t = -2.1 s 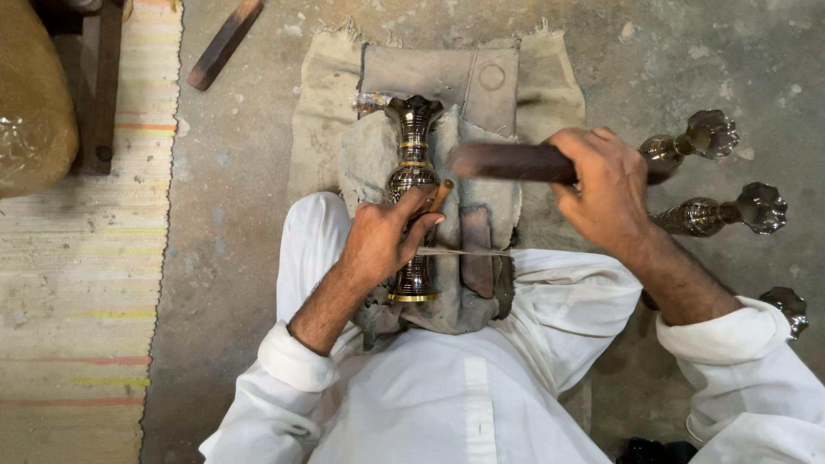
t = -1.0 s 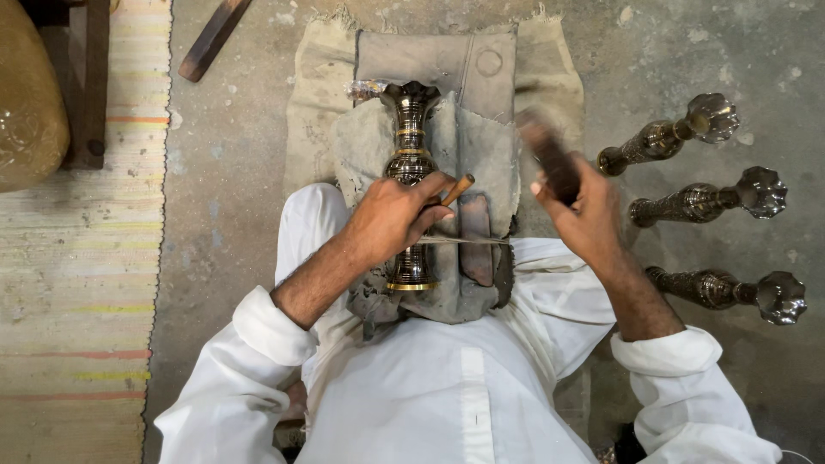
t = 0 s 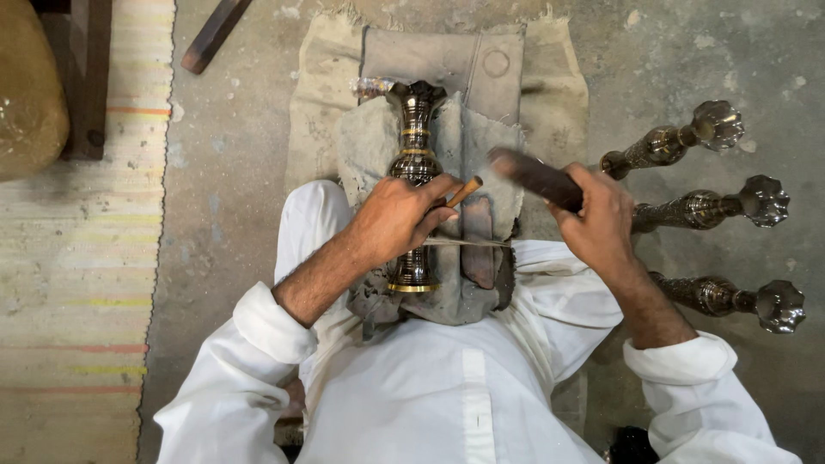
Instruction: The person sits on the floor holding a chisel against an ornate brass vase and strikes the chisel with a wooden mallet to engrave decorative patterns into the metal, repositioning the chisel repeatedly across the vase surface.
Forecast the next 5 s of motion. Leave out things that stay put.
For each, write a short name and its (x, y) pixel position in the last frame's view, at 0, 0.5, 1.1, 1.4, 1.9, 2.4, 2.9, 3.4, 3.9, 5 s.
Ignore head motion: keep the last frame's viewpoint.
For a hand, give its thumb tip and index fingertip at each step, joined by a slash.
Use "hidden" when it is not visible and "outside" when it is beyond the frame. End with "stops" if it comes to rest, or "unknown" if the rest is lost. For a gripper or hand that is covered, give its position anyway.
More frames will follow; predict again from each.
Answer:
dark wooden mallet stick: (552, 186) (574, 169) (528, 226) (514, 237) (539, 180) (562, 137) (566, 160) (563, 158) (578, 153) (577, 158)
small orange-brown chisel: (456, 198) (453, 195) (378, 154) (408, 147) (445, 154) (450, 153) (453, 155) (454, 157) (457, 159) (449, 150)
left hand: (456, 214)/(456, 185) (453, 210)/(455, 182) (393, 175)/(382, 149) (417, 170)/(411, 135) (447, 172)/(453, 139) (450, 171)/(453, 140) (450, 175)/(452, 146) (450, 177)/(455, 148) (451, 178)/(460, 147) (447, 169)/(450, 140)
right hand: (552, 201)/(559, 186) (558, 189)/(572, 181) (505, 246)/(512, 237) (489, 253)/(496, 245) (526, 203)/(542, 195) (553, 154)/(568, 135) (557, 169)/(563, 147) (558, 171)/(570, 149) (564, 171)/(585, 156) (575, 180)/(576, 141)

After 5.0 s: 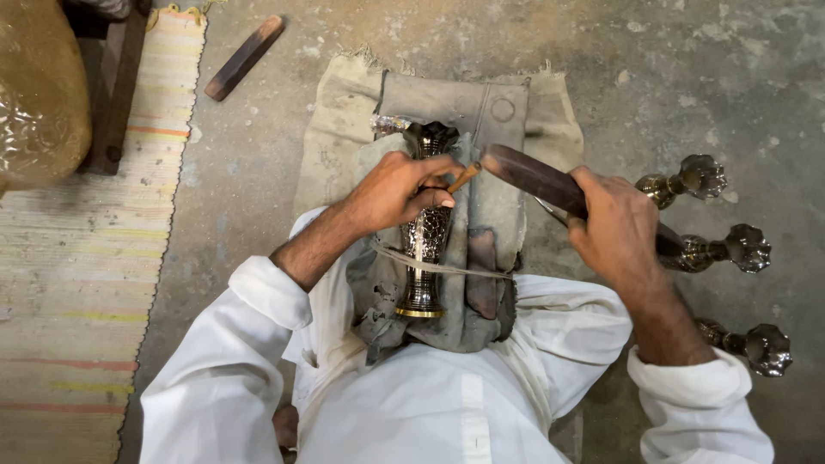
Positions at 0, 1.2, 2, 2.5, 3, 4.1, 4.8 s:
dark wooden mallet stick: (575, 198) (550, 131) (576, 144) (560, 145) (555, 136) (532, 166) (555, 122)
small orange-brown chisel: (456, 184) (434, 183) (435, 185) (436, 185) (439, 186) (415, 190) (416, 186)
left hand: (454, 202)/(458, 175) (437, 203)/(433, 165) (441, 201)/(433, 168) (439, 202)/(436, 166) (435, 202)/(440, 167) (422, 207)/(414, 179) (426, 201)/(411, 178)
right hand: (573, 218)/(574, 182) (534, 155)/(552, 143) (569, 156)/(559, 133) (560, 156)/(554, 135) (560, 154)/(563, 132) (532, 199)/(533, 162) (540, 136)/(504, 108)

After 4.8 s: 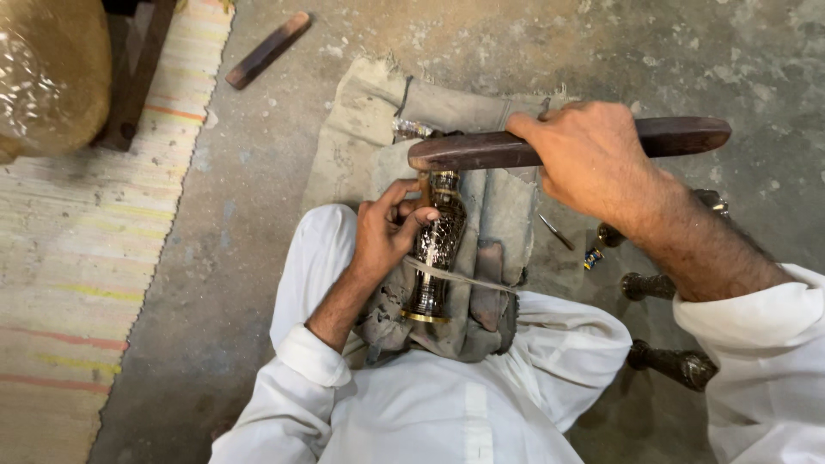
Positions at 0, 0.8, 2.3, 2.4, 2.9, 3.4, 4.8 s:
dark wooden mallet stick: (570, 144) (542, 130) (574, 129) (549, 118) (490, 267) (444, 311) (538, 170)
small orange-brown chisel: (427, 193) (429, 193) (428, 188) (427, 191) (385, 210) (389, 203) (420, 213)
left hand: (435, 209)/(422, 185) (436, 209)/(426, 183) (438, 208)/(428, 174) (437, 208)/(426, 176) (399, 223)/(390, 206) (403, 218)/(395, 199) (434, 217)/(416, 202)
right hand: (553, 156)/(521, 125) (537, 151)/(534, 121) (555, 134)/(531, 115) (552, 131)/(529, 101) (468, 296)/(500, 268) (449, 322)/(459, 312) (523, 185)/(510, 152)

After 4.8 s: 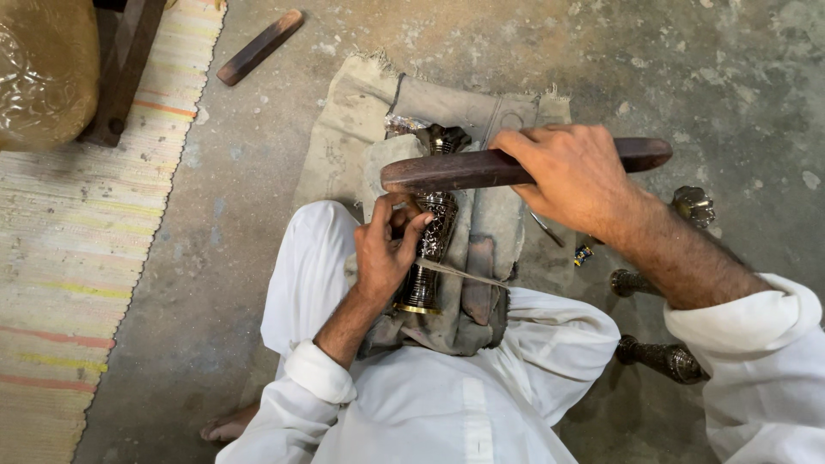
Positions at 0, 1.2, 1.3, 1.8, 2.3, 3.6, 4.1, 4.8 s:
dark wooden mallet stick: (528, 165) (536, 123) (569, 130) (563, 131) (553, 128) (531, 125) (523, 225) (541, 258)
small orange-brown chisel: (412, 209) (415, 206) (414, 205) (415, 204) (416, 205) (416, 201) (411, 185) (470, 231)
left hand: (426, 213)/(408, 198) (427, 215)/(408, 197) (430, 216)/(409, 195) (432, 217)/(411, 194) (430, 217)/(411, 193) (428, 216)/(411, 193) (419, 208)/(418, 179) (459, 250)/(480, 221)
right hand: (514, 180)/(501, 148) (537, 142)/(518, 115) (532, 140)/(513, 116) (537, 133)/(517, 112) (535, 139)/(514, 113) (526, 137)/(503, 116) (507, 259)/(512, 233) (524, 274)/(543, 260)

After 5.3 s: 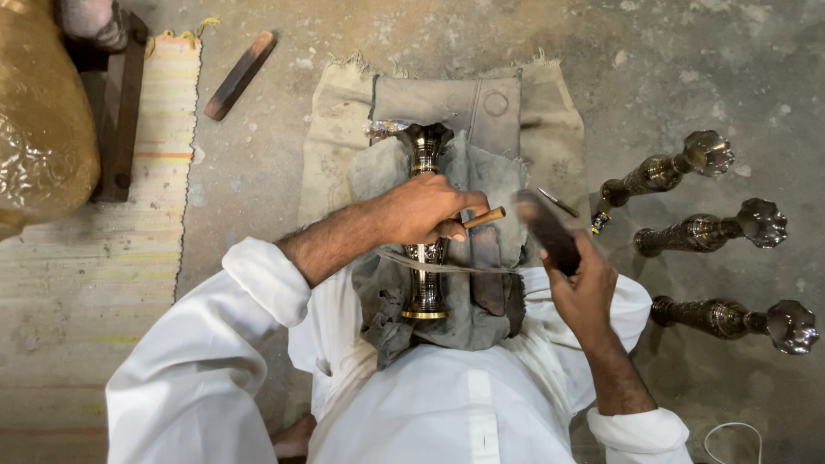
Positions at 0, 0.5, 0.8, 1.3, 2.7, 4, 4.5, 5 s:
dark wooden mallet stick: (554, 238) (587, 227) (553, 243) (559, 236) (543, 255) (551, 241) (554, 157) (554, 157)
small orange-brown chisel: (477, 220) (479, 220) (479, 222) (479, 222) (454, 198) (443, 204) (435, 206) (436, 203)
left hand: (467, 243)/(482, 212) (463, 242)/(481, 211) (468, 242)/(486, 212) (468, 242)/(486, 212) (454, 219)/(465, 187) (443, 224)/(447, 188) (440, 223)/(437, 183) (440, 219)/(435, 182)
right hand: (546, 253)/(563, 240) (548, 249)/(567, 235) (547, 253)/(564, 238) (553, 256)/(571, 238) (536, 276)/(551, 263) (532, 259)/(529, 240) (539, 191)/(553, 164) (556, 170)/(552, 148)

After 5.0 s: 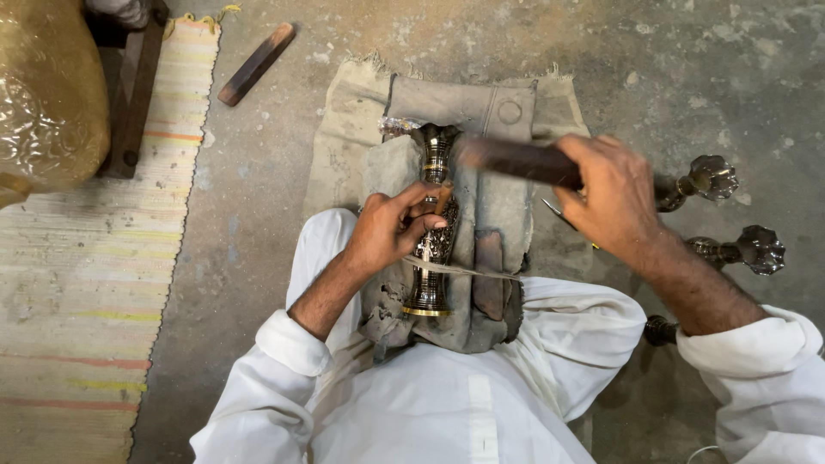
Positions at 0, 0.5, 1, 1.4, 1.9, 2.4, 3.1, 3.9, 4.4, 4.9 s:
dark wooden mallet stick: (561, 169) (553, 151) (576, 174) (582, 170) (575, 183) (534, 149) (541, 135) (539, 136) (550, 119) (579, 172)
small orange-brown chisel: (441, 205) (441, 206) (442, 207) (442, 208) (419, 192) (434, 201) (435, 198) (438, 198) (440, 200) (415, 190)
left hand: (443, 221)/(442, 184) (444, 222)/(444, 184) (445, 223)/(444, 185) (444, 224)/(446, 183) (431, 206)/(419, 180) (446, 215)/(434, 181) (444, 214)/(431, 182) (446, 215)/(434, 181) (449, 217)/(437, 182) (434, 202)/(414, 184)
right hand: (562, 181)/(560, 159) (559, 185)/(556, 154) (563, 183)/(559, 161) (572, 184)/(565, 157) (560, 199)/(558, 177) (533, 165)/(539, 147) (551, 158)/(538, 135) (536, 156)/(543, 123) (560, 149)/(555, 129) (558, 191)/(549, 165)

